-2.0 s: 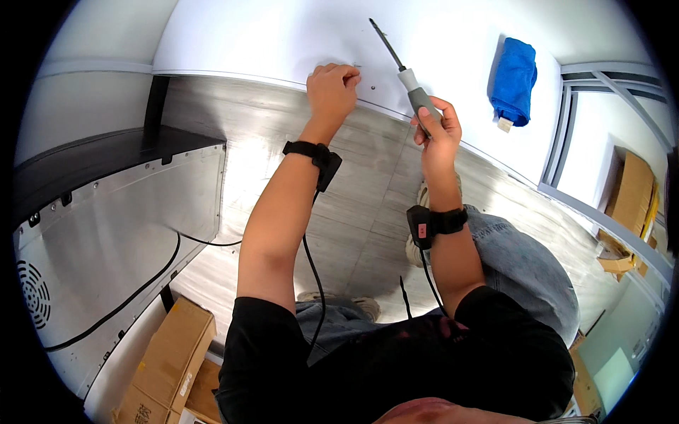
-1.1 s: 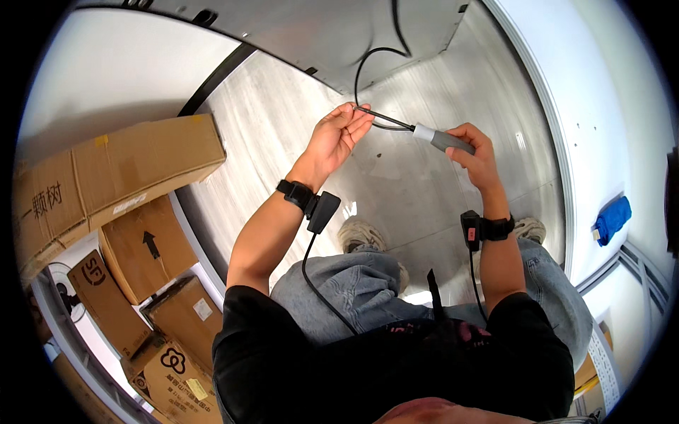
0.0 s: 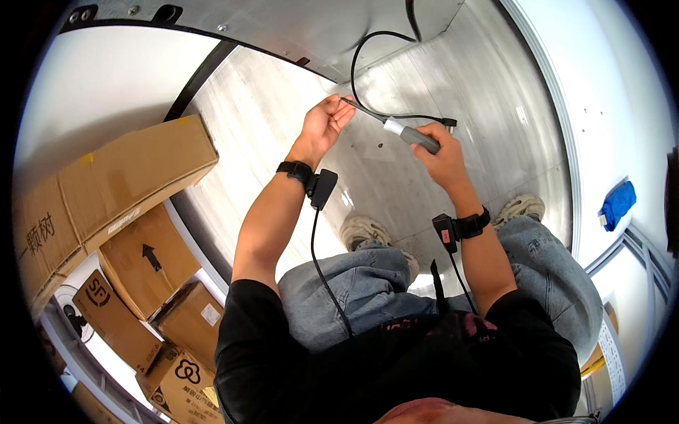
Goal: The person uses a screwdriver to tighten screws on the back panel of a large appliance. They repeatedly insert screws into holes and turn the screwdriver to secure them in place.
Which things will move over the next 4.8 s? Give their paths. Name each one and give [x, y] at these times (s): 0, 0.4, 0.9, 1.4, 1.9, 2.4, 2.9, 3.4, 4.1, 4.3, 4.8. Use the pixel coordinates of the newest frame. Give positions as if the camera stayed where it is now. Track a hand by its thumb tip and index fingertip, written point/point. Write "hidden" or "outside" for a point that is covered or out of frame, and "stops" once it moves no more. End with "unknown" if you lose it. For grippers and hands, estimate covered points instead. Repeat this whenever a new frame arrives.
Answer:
grey-handled screwdriver: [394, 126] [384, 122] [369, 124] [362, 122] [363, 122] stops
small metal screw: [341, 98] [340, 99] [342, 86] [337, 81] [338, 82] [340, 84] [339, 78] stops
left hand: [335, 97]/[342, 96] [336, 97]/[344, 98] [337, 87]/[344, 86] [334, 83]/[340, 81] [334, 85]/[340, 82] [344, 91]/[354, 91] [364, 108]/[365, 101] [369, 114]/[368, 106] [372, 112]/[367, 104] stops
right hand: [416, 145]/[420, 134] [407, 141]/[409, 126] [380, 146]/[387, 142] [375, 144]/[378, 142] [381, 139]/[378, 141] [375, 142]/[377, 145] [373, 136]/[376, 145] [377, 128]/[378, 136] [375, 128]/[376, 136] [373, 129]/[374, 137] [379, 127]/[374, 138]

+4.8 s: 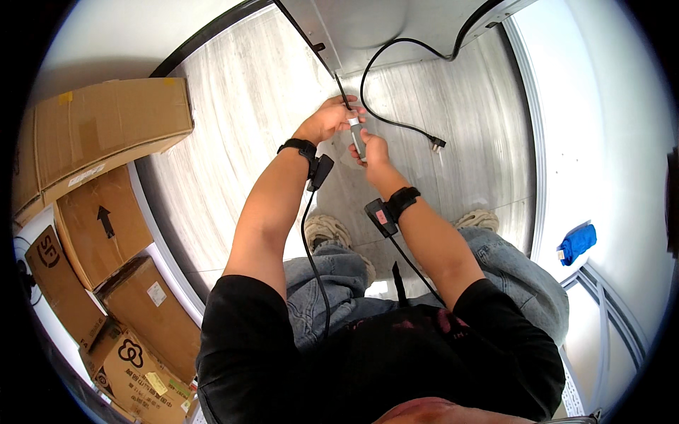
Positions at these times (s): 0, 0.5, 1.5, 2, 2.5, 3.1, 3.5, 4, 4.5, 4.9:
grey-handled screwdriver: [353, 121] [351, 118] [382, 123] [552, 111] [587, 182] [548, 192] [501, 138] [470, 114] [452, 101] [433, 111]
small metal screw: hidden hidden hidden hidden [552, 169] [509, 124] [465, 89] [420, 79] [411, 72] [410, 69]
left hand: [360, 109]/[355, 101] [358, 105]/[353, 97] [370, 107]/[371, 107] [481, 105]/[479, 103] [544, 167]/[546, 159] [535, 144]/[533, 145] [455, 82]/[460, 85] [410, 77]/[418, 80] [405, 70]/[410, 73] [407, 67]/[408, 69]
right hand: [362, 129]/[355, 139] [362, 126]/[353, 141] [392, 134]/[393, 141] [573, 124]/[572, 126] [590, 198]/[584, 198] [550, 209]/[550, 201] [512, 156]/[511, 145] [484, 129]/[484, 118] [463, 121]/[468, 111] [435, 129]/[440, 124]

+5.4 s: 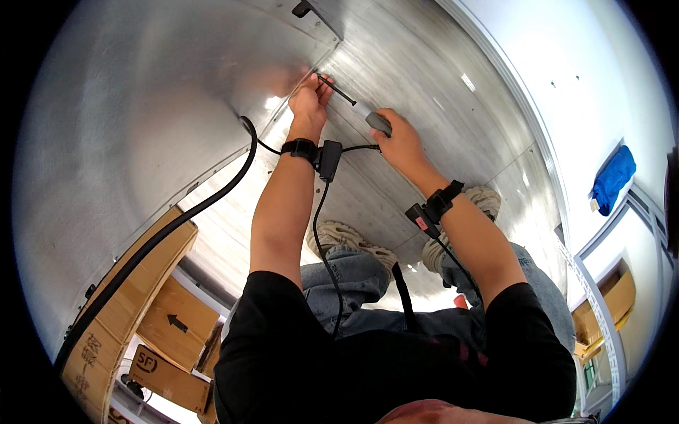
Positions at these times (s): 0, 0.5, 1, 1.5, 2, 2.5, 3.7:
left hand: [315, 75]/[318, 75] [314, 73]/[319, 75] [314, 72]/[320, 71] [316, 73]/[320, 72] [319, 76]/[319, 73] [319, 75]/[322, 73] [334, 80]/[343, 83]
right hand: [373, 130]/[379, 113] [366, 134]/[372, 120] [365, 128]/[370, 114] [370, 128]/[381, 117] [377, 123]/[382, 122] [380, 122]/[382, 124] [387, 116]/[383, 130]

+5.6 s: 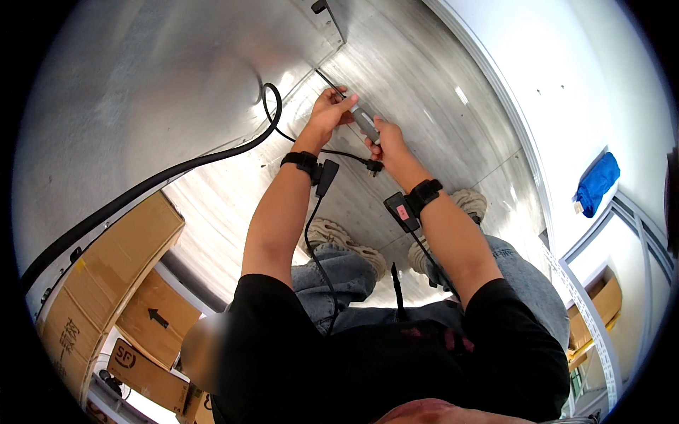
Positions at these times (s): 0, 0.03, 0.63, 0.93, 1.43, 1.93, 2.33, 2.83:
grey-handled screwdriver: [353, 107] [353, 107] [360, 107] [366, 110] [487, 102] [535, 124] [514, 116] [362, 135]
left hand: [356, 98]/[347, 90] [356, 98]/[347, 89] [352, 99]/[348, 93] [360, 101]/[356, 95] [474, 64]/[472, 56] [531, 88]/[532, 84] [483, 83]/[485, 81] [285, 144]/[288, 147]
right hand: [374, 115]/[365, 132] [373, 116]/[364, 133] [375, 125]/[388, 116] [380, 131]/[385, 127] [490, 131]/[493, 124] [533, 149]/[532, 145] [518, 145]/[519, 137] [386, 146]/[388, 139]

